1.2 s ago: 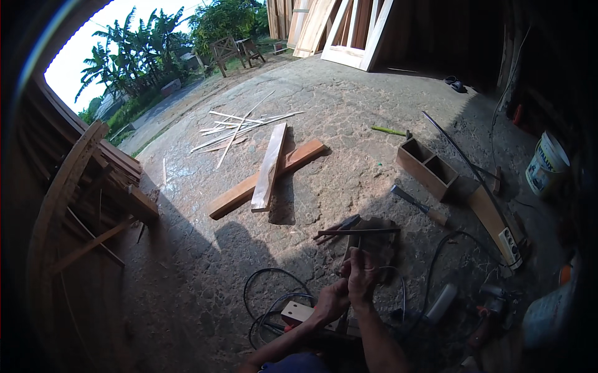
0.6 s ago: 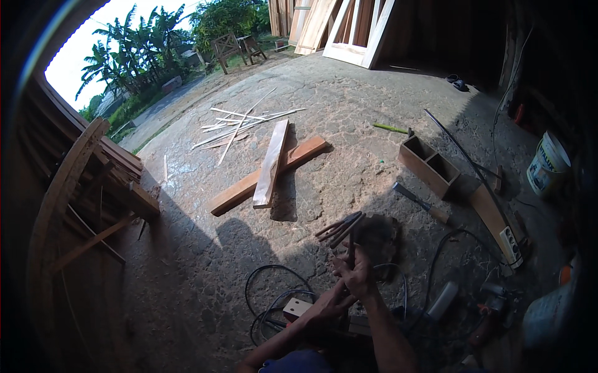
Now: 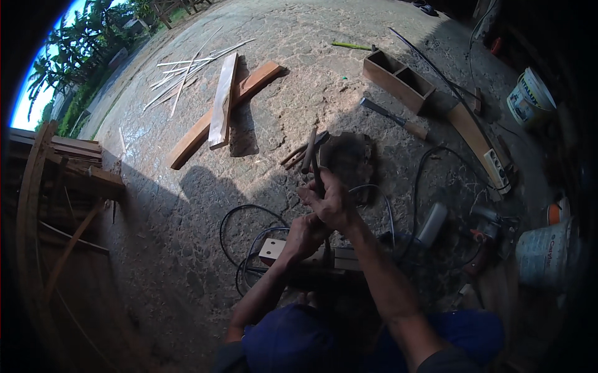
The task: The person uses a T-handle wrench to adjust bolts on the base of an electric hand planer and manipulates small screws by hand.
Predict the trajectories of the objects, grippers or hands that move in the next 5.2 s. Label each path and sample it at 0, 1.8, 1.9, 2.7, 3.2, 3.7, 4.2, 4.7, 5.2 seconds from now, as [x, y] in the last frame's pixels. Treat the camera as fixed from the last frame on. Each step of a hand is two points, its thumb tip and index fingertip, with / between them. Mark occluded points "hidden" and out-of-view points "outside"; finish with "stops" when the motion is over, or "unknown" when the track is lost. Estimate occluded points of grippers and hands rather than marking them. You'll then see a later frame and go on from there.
metal T-handle wrench: [321, 194] [338, 190] [337, 190] [338, 192] [349, 194] [352, 192] [348, 192] [338, 191] [343, 196]
left hand: [329, 227]/[328, 221] [331, 249]/[328, 243] [331, 250]/[329, 243] [334, 252]/[335, 241] [337, 258]/[337, 249] [339, 259]/[340, 249] [302, 134]/[325, 130] [321, 167]/[323, 140] [345, 224]/[339, 223]
right hand: [299, 191]/[308, 172] [336, 156]/[320, 152] [337, 155]/[322, 150] [333, 153]/[332, 132] [339, 153]/[352, 149] [345, 147]/[358, 149] [339, 150]/[352, 144] [339, 145]/[334, 144] [331, 179]/[340, 172]

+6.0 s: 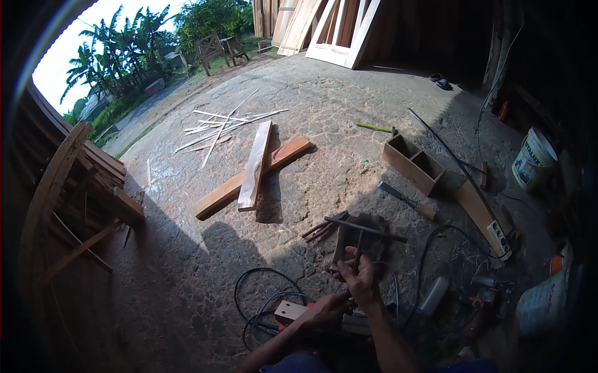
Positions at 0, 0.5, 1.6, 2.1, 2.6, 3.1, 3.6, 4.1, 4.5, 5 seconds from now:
metal T-handle wrench: [356, 264] [355, 266] [355, 270] [357, 263] [355, 269] [361, 271] [358, 269] [370, 272] [377, 270] [365, 270]
left hand: [355, 302]/[352, 300] [352, 309]/[347, 307] [351, 314]/[343, 310] [345, 322]/[346, 312] [338, 322]/[337, 315] [345, 307]/[344, 302] [348, 307]/[349, 303] [351, 311]/[354, 310] [355, 299]/[361, 300] [336, 217]/[356, 219]
right hand: [340, 263]/[347, 250] [340, 263]/[345, 252] [344, 258]/[345, 249] [347, 252]/[345, 244] [360, 240]/[348, 236] [372, 236]/[371, 215] [356, 236]/[367, 230] [368, 236]/[384, 235] [382, 234]/[390, 242] [368, 233]/[375, 226]

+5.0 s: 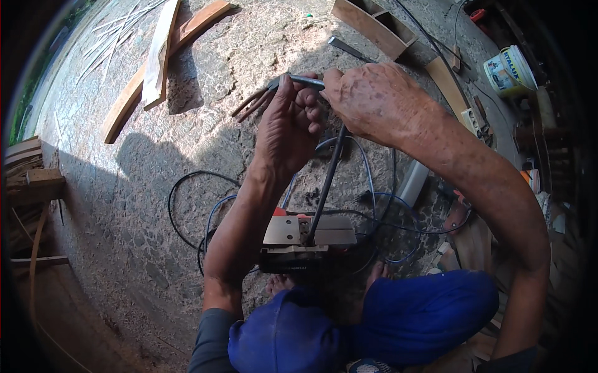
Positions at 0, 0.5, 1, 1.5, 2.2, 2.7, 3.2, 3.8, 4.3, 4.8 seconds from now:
metal T-handle wrench: [335, 157] [327, 162] [327, 158] [318, 157] [314, 157] [314, 161] [309, 157] [311, 157] [315, 155] [303, 162]
left hand: [276, 77]/[310, 77] [305, 154]/[308, 132] [334, 206]/[324, 196] [324, 206]/[311, 203] [332, 219]/[318, 211] [326, 221]/[314, 218] [313, 221]/[301, 217] [313, 236]/[309, 226] [306, 246]/[302, 229] [307, 247]/[303, 230]
right hand: [336, 98]/[344, 87] [334, 99]/[324, 85] [314, 131]/[318, 110] [306, 137]/[304, 123] [302, 139]/[299, 131] [300, 138]/[297, 130] [299, 135]/[295, 129] [312, 121]/[297, 122] [307, 120]/[308, 112] [314, 128]/[300, 110]

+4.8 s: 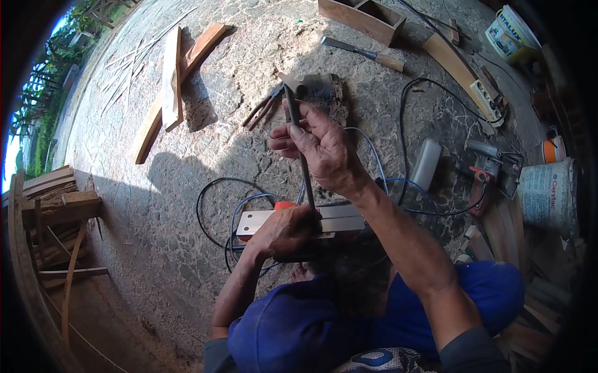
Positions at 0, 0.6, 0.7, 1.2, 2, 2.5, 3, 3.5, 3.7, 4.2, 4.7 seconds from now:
metal T-handle wrench: [304, 157] [368, 132] [376, 142] [386, 155] [381, 163] stops
orange electric hand planer: [300, 225] [300, 225] [300, 225] [300, 225] [298, 225] [295, 244] [295, 264] [301, 236] [299, 240] [296, 243] [301, 238]
left hand: [317, 236]/[313, 221] [313, 226]/[311, 222] [314, 220]/[312, 218] [310, 220]/[307, 217] [320, 256]/[319, 233] [311, 284]/[311, 261] [288, 283]/[282, 265] [282, 245]/[281, 226] [281, 248]/[280, 229] [290, 252]/[272, 228] [280, 244]/[264, 224]
right hand: [293, 123]/[281, 111] [360, 106]/[352, 102] [369, 113]/[363, 109] [380, 131]/[381, 123] [311, 204]/[315, 217] [327, 249]/[311, 230] [330, 284]/[321, 241] [325, 260]/[329, 215] [323, 264]/[328, 220] [319, 265]/[326, 223] [334, 243]/[326, 225]

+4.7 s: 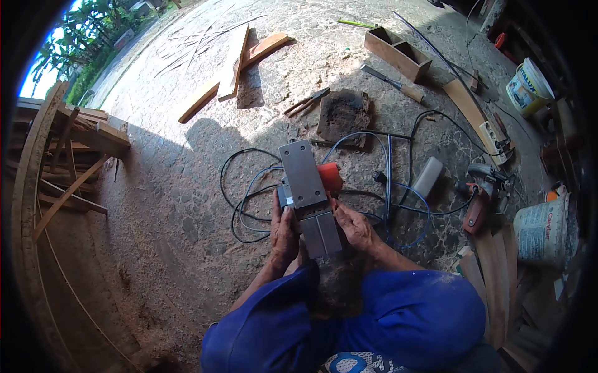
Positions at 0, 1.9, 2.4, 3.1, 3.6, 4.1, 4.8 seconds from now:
orange electric hand planer: [309, 198] [293, 195] [297, 193] stops
small metal bolt: hidden [327, 186] [313, 198] stops
left hand: [288, 209]/[277, 193] [273, 206]/[267, 191] [282, 204]/[270, 187] [285, 203]/[272, 186] unknown
right hand: [336, 213]/[331, 203] [341, 188]/[337, 184] [323, 199]/[320, 195] [322, 200]/[323, 196] [324, 197]/[322, 196] [325, 200]/[322, 196] [319, 202]/[326, 199]

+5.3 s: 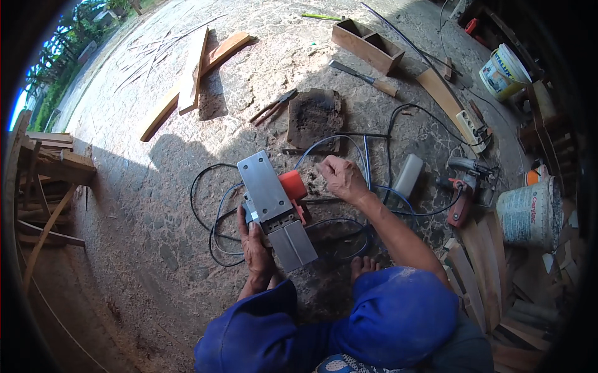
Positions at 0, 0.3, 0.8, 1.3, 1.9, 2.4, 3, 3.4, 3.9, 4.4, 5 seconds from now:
orange electric hand planer: [275, 211] [274, 211] [279, 209] [287, 206] [291, 208] [288, 207] [269, 208] [279, 207] [278, 207] [285, 204] [281, 206]
small metal bolt: hidden [319, 184] [321, 177] [278, 221] [282, 222] [277, 221] [260, 221] hidden hidden hidden hidden
small metal bolt: hidden hidden hidden hidden hidden hidden hidden [314, 175] [308, 178] [285, 218] [282, 218]
left hand: [253, 225]/[243, 206] [251, 224]/[243, 206] [256, 220]/[251, 203] [266, 218]/[254, 201] [268, 218]/[259, 202] [264, 220]/[255, 202] [249, 221]/[242, 205] [250, 218]/[245, 202] [253, 217]/[246, 201] [257, 213]/[251, 198] [253, 217]/[247, 201]
right hand: [317, 167]/[323, 173] [325, 186]/[322, 182] [322, 183]/[319, 177] [288, 222]/[283, 218] [288, 224]/[291, 221] [284, 223]/[289, 222] [268, 228]/[271, 225] [310, 177]/[312, 174] [313, 182]/[309, 178] [292, 220]/[287, 216] [287, 221]/[291, 218]

